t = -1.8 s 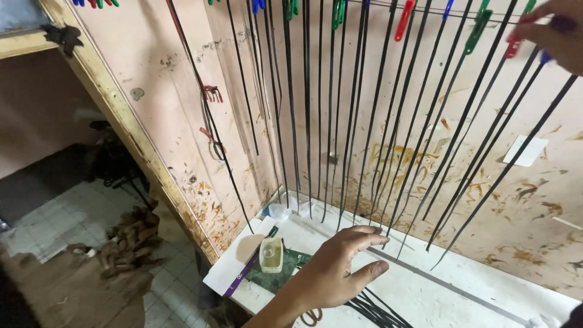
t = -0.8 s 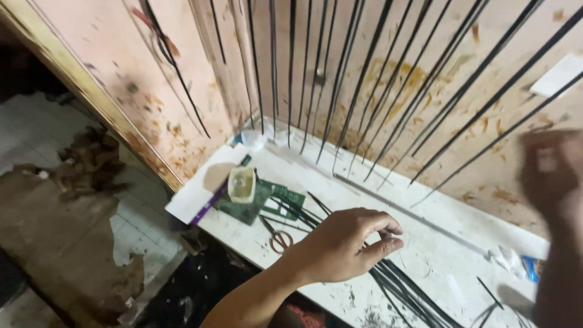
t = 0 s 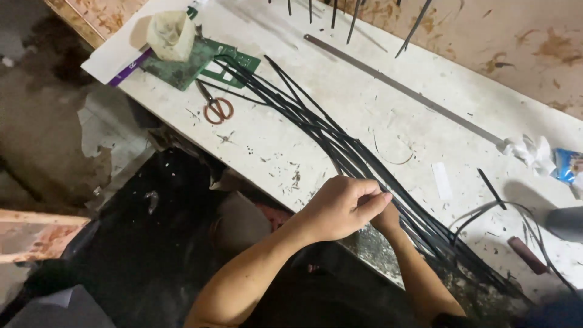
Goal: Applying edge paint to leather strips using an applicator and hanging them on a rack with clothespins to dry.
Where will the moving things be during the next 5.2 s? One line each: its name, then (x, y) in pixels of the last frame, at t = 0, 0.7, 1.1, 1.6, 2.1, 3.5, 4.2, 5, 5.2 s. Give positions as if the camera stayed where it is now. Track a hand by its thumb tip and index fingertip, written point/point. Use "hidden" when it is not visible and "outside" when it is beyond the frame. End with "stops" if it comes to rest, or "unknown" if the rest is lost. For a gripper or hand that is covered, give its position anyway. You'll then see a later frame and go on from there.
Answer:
black leather strip: hidden (424, 207) (498, 249) outside outside outside outside outside outside
left hand: (384, 198)/(368, 212) (457, 276)/(449, 287) (515, 289)/(513, 291) outside outside outside outside outside outside
right hand: (374, 185)/(375, 179) (428, 208)/(420, 202) (493, 250)/(477, 240) outside outside outside outside outside outside

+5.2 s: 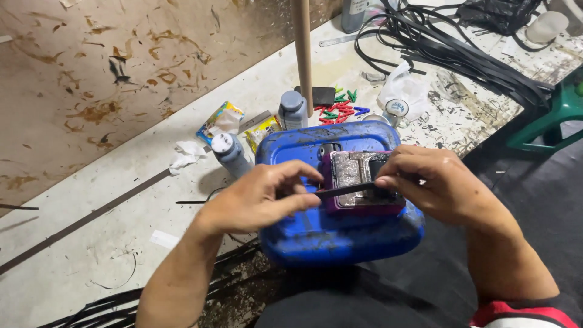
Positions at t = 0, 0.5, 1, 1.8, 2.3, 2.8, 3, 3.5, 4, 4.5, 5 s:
black leather strip: (332, 192) (344, 177) (342, 174) (371, 176) (377, 176) (376, 177) (384, 178) (384, 178) (383, 177) (380, 178) (378, 177)
left hand: (318, 202)/(321, 191) (334, 180)/(338, 172) (328, 178)/(326, 175) (357, 181)/(354, 182) (362, 182)/(361, 184) (364, 182)/(361, 184) (360, 181)/(359, 185) (359, 182)/(361, 182) stops
right hand: (380, 183)/(385, 185) (386, 177)/(373, 174) (377, 174)/(371, 174) (406, 177)/(401, 178) (414, 177)/(400, 178) (400, 179)/(387, 179) (420, 178)/(410, 179) (416, 179)/(407, 178) (413, 176)/(403, 178) (411, 177)/(398, 179) (399, 178)/(391, 179)

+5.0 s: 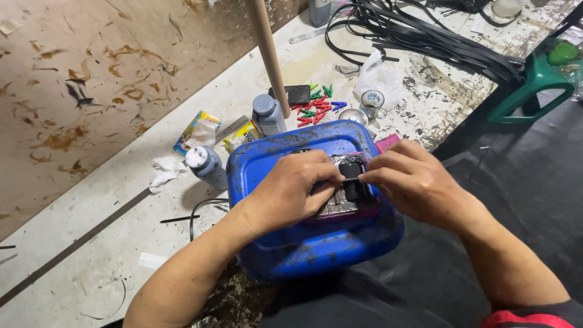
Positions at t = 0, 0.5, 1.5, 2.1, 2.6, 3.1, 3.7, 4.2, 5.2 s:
right hand: (372, 179)/(365, 180) (377, 176)/(366, 179) (364, 177)/(358, 178) (373, 179)/(369, 181) (370, 182)/(369, 181) (362, 179)/(365, 180) (380, 180)/(385, 178) (373, 179)/(377, 178) (369, 176)/(375, 176)

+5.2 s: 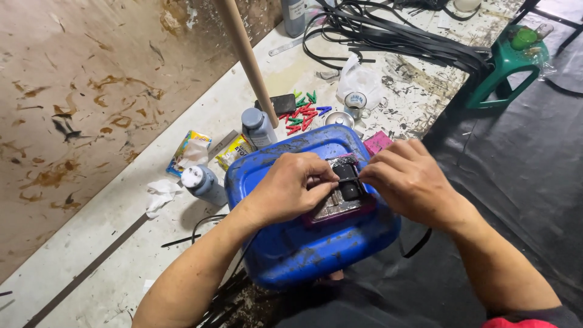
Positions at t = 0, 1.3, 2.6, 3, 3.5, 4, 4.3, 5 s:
black leather strip: (352, 179) (356, 177) (356, 177) (367, 174) (393, 171) (413, 171) (421, 185) (358, 300)
left hand: (331, 183)/(334, 185) (334, 184)/(333, 184) (328, 184)/(332, 184) (336, 186)/(343, 184) (357, 181)/(362, 167) (372, 178)/(383, 148) (369, 199)/(360, 200) (331, 295)/(335, 311)
right hand: (362, 175)/(367, 174) (366, 174)/(370, 175) (363, 168)/(371, 173) (375, 167)/(384, 172) (401, 166)/(406, 170) (427, 166)/(431, 170) (431, 183)/(443, 189) (367, 301)/(385, 303)

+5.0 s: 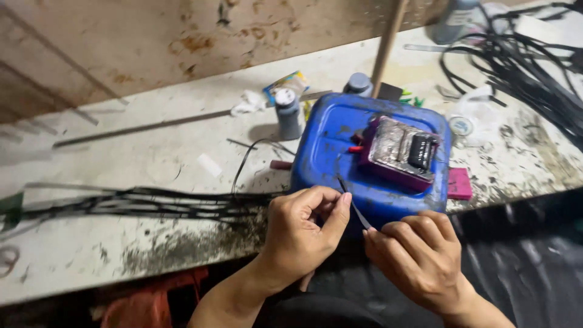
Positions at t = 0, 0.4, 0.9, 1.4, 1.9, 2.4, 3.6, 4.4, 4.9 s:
black leather strip: (363, 221) (281, 270) (202, 323) outside outside outside outside outside outside
left hand: (348, 198)/(342, 212) (259, 268)/(265, 277) outside outside outside outside outside outside outside
right hand: (366, 232)/(379, 244) (287, 278)/(314, 259) outside/(224, 302) outside outside outside outside outside outside

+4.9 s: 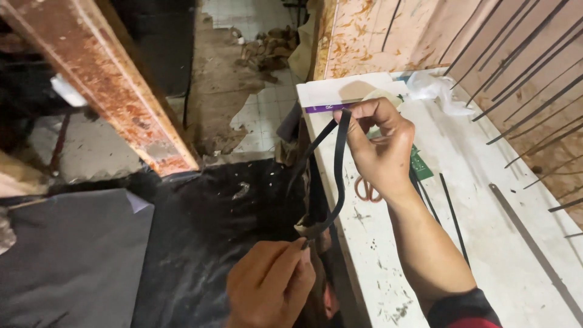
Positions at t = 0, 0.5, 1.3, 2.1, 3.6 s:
black leather strip: (343, 137) outside hidden outside outside
left hand: (305, 252)/(306, 246) (318, 77)/(313, 105) unknown
right hand: (342, 113)/(350, 118) outside outside outside unknown

